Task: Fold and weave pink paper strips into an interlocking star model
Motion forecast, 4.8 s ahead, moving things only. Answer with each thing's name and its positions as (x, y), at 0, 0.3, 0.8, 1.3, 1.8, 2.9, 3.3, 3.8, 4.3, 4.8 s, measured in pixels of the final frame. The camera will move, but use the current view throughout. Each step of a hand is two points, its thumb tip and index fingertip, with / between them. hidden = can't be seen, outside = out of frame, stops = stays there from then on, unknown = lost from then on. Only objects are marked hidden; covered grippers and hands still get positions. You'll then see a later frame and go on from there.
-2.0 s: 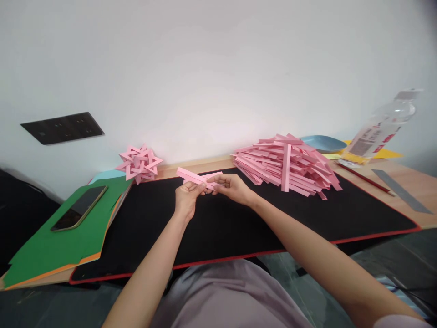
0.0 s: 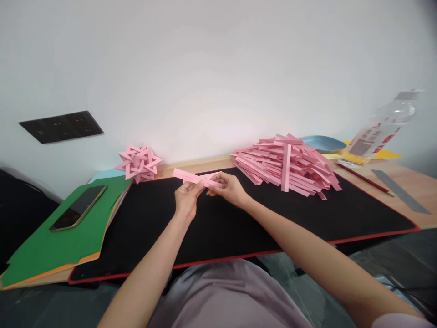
narrow folded pink paper strip: (197, 179) (199, 180) (193, 178) (187, 178) (189, 181) (195, 182) (204, 185) (212, 190) stops
left hand: (205, 182)/(202, 180) (207, 183)/(203, 181) (201, 180)/(195, 178) (203, 181)/(199, 179) (209, 184)/(205, 183) (199, 177)/(199, 180) (196, 174)/(202, 178) (208, 181)/(211, 180) (208, 182)/(210, 181) (207, 182)/(205, 183)
right hand: (207, 187)/(210, 184) (206, 188)/(211, 184) (207, 189)/(209, 178) (210, 186)/(210, 180) (208, 190)/(214, 182) (212, 189)/(211, 183) (211, 195)/(210, 192) (211, 196)/(210, 197) stops

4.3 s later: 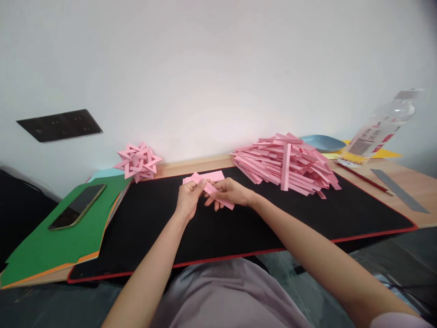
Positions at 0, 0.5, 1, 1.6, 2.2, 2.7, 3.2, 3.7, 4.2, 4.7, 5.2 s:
narrow folded pink paper strip: (212, 190) (212, 189) (207, 188) (214, 191) (210, 187) (209, 188) (205, 185) (204, 181) (196, 182) (202, 185) (204, 186)
left hand: (208, 181)/(210, 180) (207, 181)/(205, 182) (203, 179)/(200, 186) (208, 182)/(205, 186) (205, 180)/(203, 183) (207, 181)/(204, 184) (201, 179)/(201, 179) (203, 182)/(202, 175) (192, 176)/(189, 176) (202, 181)/(199, 178) (199, 177)/(198, 178)
right hand: (210, 197)/(206, 197) (208, 195)/(207, 198) (205, 195)/(209, 199) (207, 194)/(209, 196) (208, 196)/(206, 195) (209, 196)/(206, 195) (210, 188)/(208, 186) (212, 187)/(211, 182) (208, 189)/(212, 190) (208, 193)/(207, 193) (208, 191)/(212, 194)

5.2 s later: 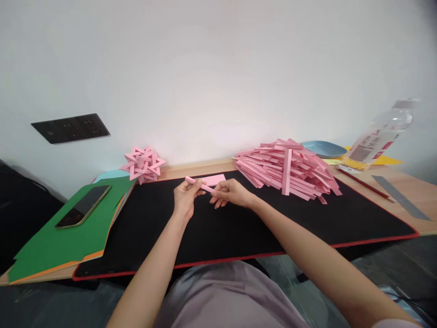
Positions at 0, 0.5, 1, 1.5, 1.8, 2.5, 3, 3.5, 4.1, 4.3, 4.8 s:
narrow folded pink paper strip: (207, 189) (209, 190) (208, 191) (209, 191) (207, 191) (200, 187) (200, 187) (223, 169) (235, 176) (231, 173) (231, 173)
left hand: (202, 180)/(201, 181) (202, 180)/(202, 181) (204, 182)/(205, 183) (208, 185)/(205, 183) (208, 186)/(203, 185) (208, 186)/(204, 186) (207, 184)/(204, 186) (207, 191)/(206, 189) (207, 196)/(205, 185) stops
right hand: (211, 194)/(215, 196) (210, 195)/(211, 198) (211, 195)/(214, 199) (210, 195)/(214, 199) (209, 194)/(211, 199) (211, 191)/(212, 196) (211, 191)/(212, 196) (229, 175)/(225, 172) (242, 180)/(236, 175) (233, 181)/(225, 178) (227, 186)/(222, 176)

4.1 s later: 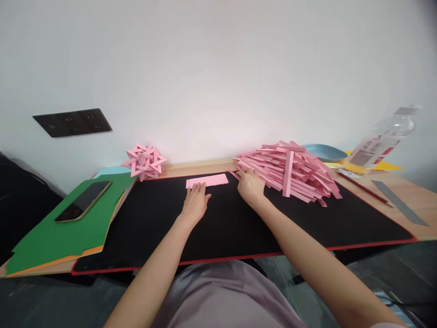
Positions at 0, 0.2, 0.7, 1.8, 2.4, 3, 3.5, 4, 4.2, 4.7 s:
wide pink paper strip: (207, 180) (207, 180) (207, 180) (207, 180) (207, 180) (209, 179) (210, 179) (210, 177) (212, 173) (227, 171)
left hand: (208, 195)/(206, 184) (207, 194)/(205, 184) (206, 194)/(205, 183) (205, 193)/(204, 178) (204, 194)/(203, 176) (201, 187)/(197, 171) (199, 185)/(197, 171) (200, 192)/(202, 182) (201, 189)/(204, 183) (215, 195)/(216, 184)
right hand: (244, 180)/(237, 175) (234, 181)/(226, 178) (228, 185)/(223, 176) (226, 183)/(224, 184) unknown

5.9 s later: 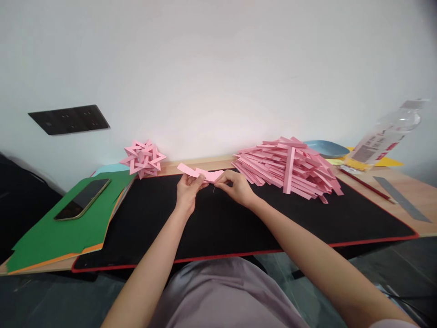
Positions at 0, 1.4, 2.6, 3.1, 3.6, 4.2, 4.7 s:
wide pink paper strip: (197, 176) (206, 176) (209, 181) stops
left hand: (204, 176)/(199, 171) (208, 177)/(207, 171) (207, 178)/(207, 174) (207, 179)/(206, 176) stops
right hand: (215, 185)/(217, 186) (214, 192)/(217, 186) (211, 194)/(207, 186) (211, 189)/(209, 190) (211, 189)/(211, 193) stops

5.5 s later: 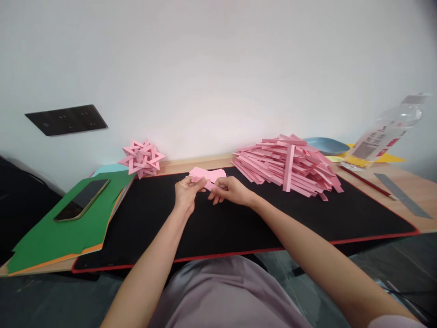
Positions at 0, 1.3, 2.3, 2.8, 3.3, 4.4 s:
left hand: (208, 180)/(204, 180) (203, 175)/(204, 178) (211, 183)/(208, 182) (213, 186)/(208, 183) (215, 187)/(210, 185) (210, 181)/(206, 178)

